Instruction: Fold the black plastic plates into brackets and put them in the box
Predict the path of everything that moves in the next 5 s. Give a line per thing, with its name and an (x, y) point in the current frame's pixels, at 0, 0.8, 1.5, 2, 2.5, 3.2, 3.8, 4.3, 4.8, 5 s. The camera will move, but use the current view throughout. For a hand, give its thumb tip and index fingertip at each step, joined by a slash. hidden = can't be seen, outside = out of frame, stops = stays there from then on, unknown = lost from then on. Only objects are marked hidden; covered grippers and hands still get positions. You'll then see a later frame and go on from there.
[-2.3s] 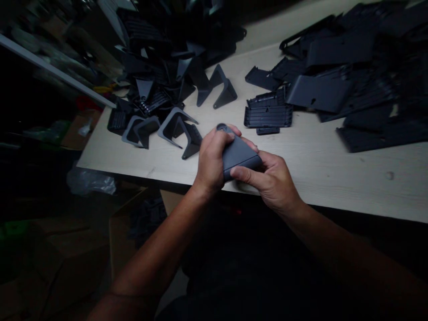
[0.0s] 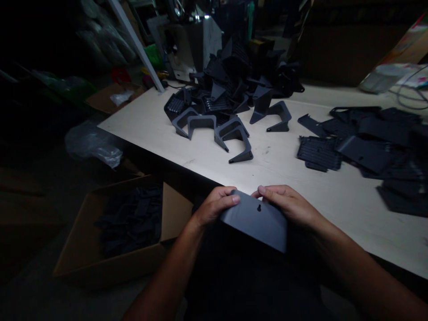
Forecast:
black plastic bracket with fitted plate: (256, 220) (240, 196) (231, 197) (222, 210) (119, 202) hidden hidden hidden hidden hidden
black U-shaped plastic bracket: (277, 113) (277, 113) (277, 113) (277, 113) (277, 113) (277, 113) (277, 113) (276, 112) (264, 114) (277, 102)
left hand: (240, 196)/(236, 205) (217, 172)/(235, 179) (226, 180)/(232, 182) (215, 194)/(231, 198) (116, 213)/(126, 209) (170, 215)/(173, 219) (164, 184)/(170, 183) unknown
right hand: (257, 186)/(252, 201) (246, 204)/(235, 196) (228, 212)/(230, 204) (222, 223)/(219, 209) unknown

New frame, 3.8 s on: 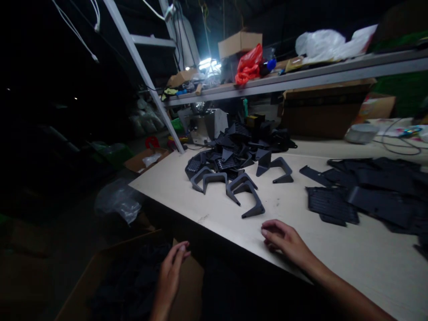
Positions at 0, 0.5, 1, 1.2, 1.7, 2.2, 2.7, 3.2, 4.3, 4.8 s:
black U-shaped plastic bracket: (280, 167) (282, 165) (272, 168) (282, 160) (254, 227) (255, 283) (232, 296) (243, 283) (236, 263) (237, 256)
black ribbed plate with keyhole: (331, 204) (331, 204) (331, 204) (331, 204) (331, 204) (318, 202) (305, 216) (298, 224) (250, 269) (254, 281)
right hand: (263, 229)/(262, 228) (284, 168)/(288, 166) (277, 170)/(279, 171) (291, 167)/(291, 170) (281, 263)/(273, 237) (323, 210)/(316, 197) (311, 215)/(301, 209) (307, 242)/(298, 221) (250, 293)/(245, 257) (249, 257)/(243, 253)

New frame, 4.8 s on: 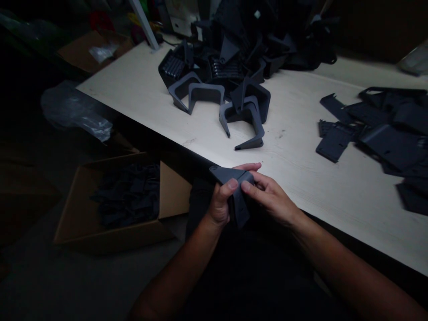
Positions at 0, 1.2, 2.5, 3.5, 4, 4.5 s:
black U-shaped plastic bracket: (227, 179) (233, 189) (239, 185) (247, 205) (258, 220) (303, 259)
black ribbed plate with keyhole: (240, 201) (255, 208) (249, 218) (272, 244) (330, 295) outside
left hand: (235, 179)/(254, 164) (236, 169)/(225, 188) (234, 161)/(250, 170) (243, 183)/(245, 182) (245, 196)/(256, 199) unknown
right hand: (241, 182)/(234, 177) (255, 181)/(255, 192) (248, 223)/(251, 218) (273, 225)/(254, 218) (313, 226)/(287, 229) (321, 241)/(305, 233)

